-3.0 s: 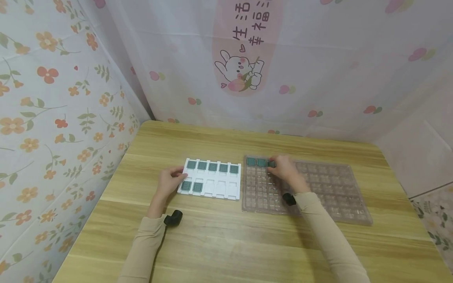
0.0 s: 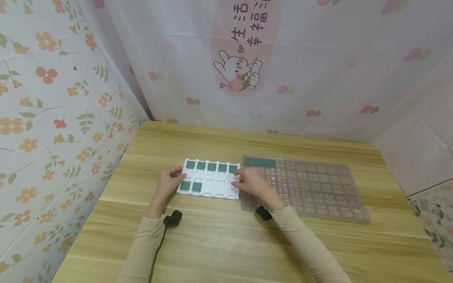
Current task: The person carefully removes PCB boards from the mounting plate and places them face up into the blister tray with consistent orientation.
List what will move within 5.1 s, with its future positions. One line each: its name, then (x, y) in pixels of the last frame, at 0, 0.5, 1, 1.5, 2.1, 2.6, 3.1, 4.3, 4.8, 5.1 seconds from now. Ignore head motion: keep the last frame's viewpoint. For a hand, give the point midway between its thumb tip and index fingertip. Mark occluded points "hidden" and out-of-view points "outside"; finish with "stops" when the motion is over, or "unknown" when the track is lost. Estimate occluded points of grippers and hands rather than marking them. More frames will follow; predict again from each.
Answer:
small green square PCB board: (197, 187) (197, 187) (197, 187) (197, 187) (197, 187) (197, 187) (197, 187) (204, 183) (213, 179) (217, 176)
right hand: (235, 180) (225, 182) (213, 183) (204, 184) (200, 187) (199, 187) (200, 188) (208, 183) (215, 178) (220, 176)

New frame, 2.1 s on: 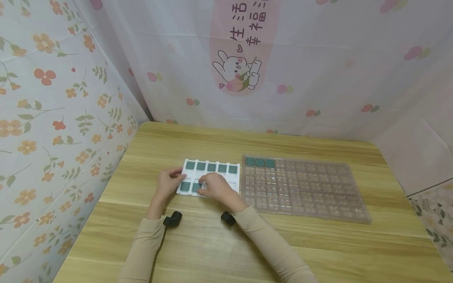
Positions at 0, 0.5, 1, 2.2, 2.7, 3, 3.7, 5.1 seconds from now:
small green square PCB board: (196, 187) (197, 187) (197, 187) (204, 183) (212, 179) (217, 176) (231, 170) (249, 168)
right hand: (200, 187) (199, 188) (200, 189) (208, 183) (215, 179) (220, 177) (234, 171) (253, 170)

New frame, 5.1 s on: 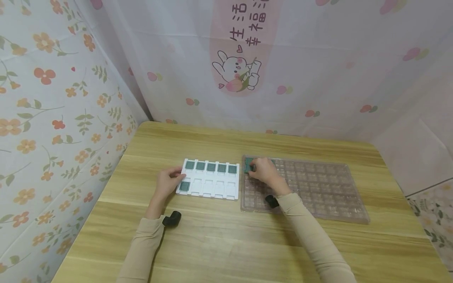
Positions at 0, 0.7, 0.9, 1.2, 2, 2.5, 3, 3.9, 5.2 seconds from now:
right hand: (252, 170) (253, 170) (253, 170) (253, 170) (253, 170) (253, 170) (253, 170) (249, 170) (235, 174)

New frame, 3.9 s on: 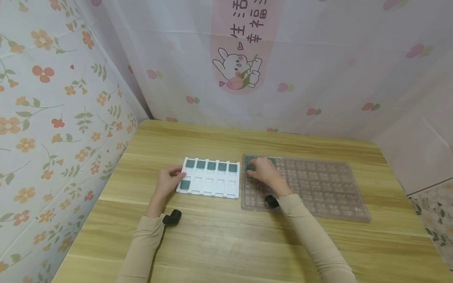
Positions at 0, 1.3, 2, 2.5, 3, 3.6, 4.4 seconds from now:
right hand: (250, 169) (236, 173) (227, 175) (216, 176) (209, 179) (202, 183) (191, 188)

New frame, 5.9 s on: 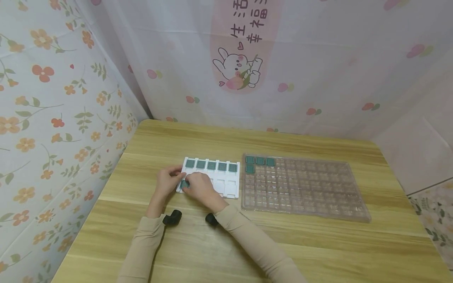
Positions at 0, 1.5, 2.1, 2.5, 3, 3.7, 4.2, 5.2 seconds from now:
small green square PCB board: (185, 185) (186, 184) (192, 182) (197, 181) (201, 180) (211, 178) (217, 176) (236, 172)
right hand: (187, 187) (191, 188) (195, 185) (199, 181) (203, 180) (213, 178) (220, 176) (238, 172)

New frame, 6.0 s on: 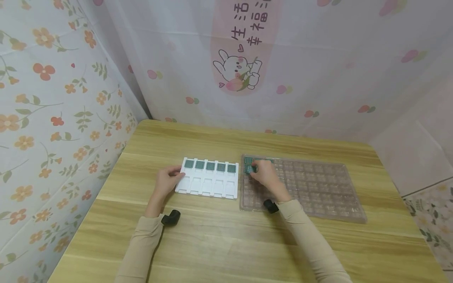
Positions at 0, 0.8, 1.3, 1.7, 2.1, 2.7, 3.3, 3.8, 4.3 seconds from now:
right hand: (254, 170) (260, 170) (261, 171) (261, 171) (261, 172) (256, 170) (248, 169) (243, 168) (238, 168)

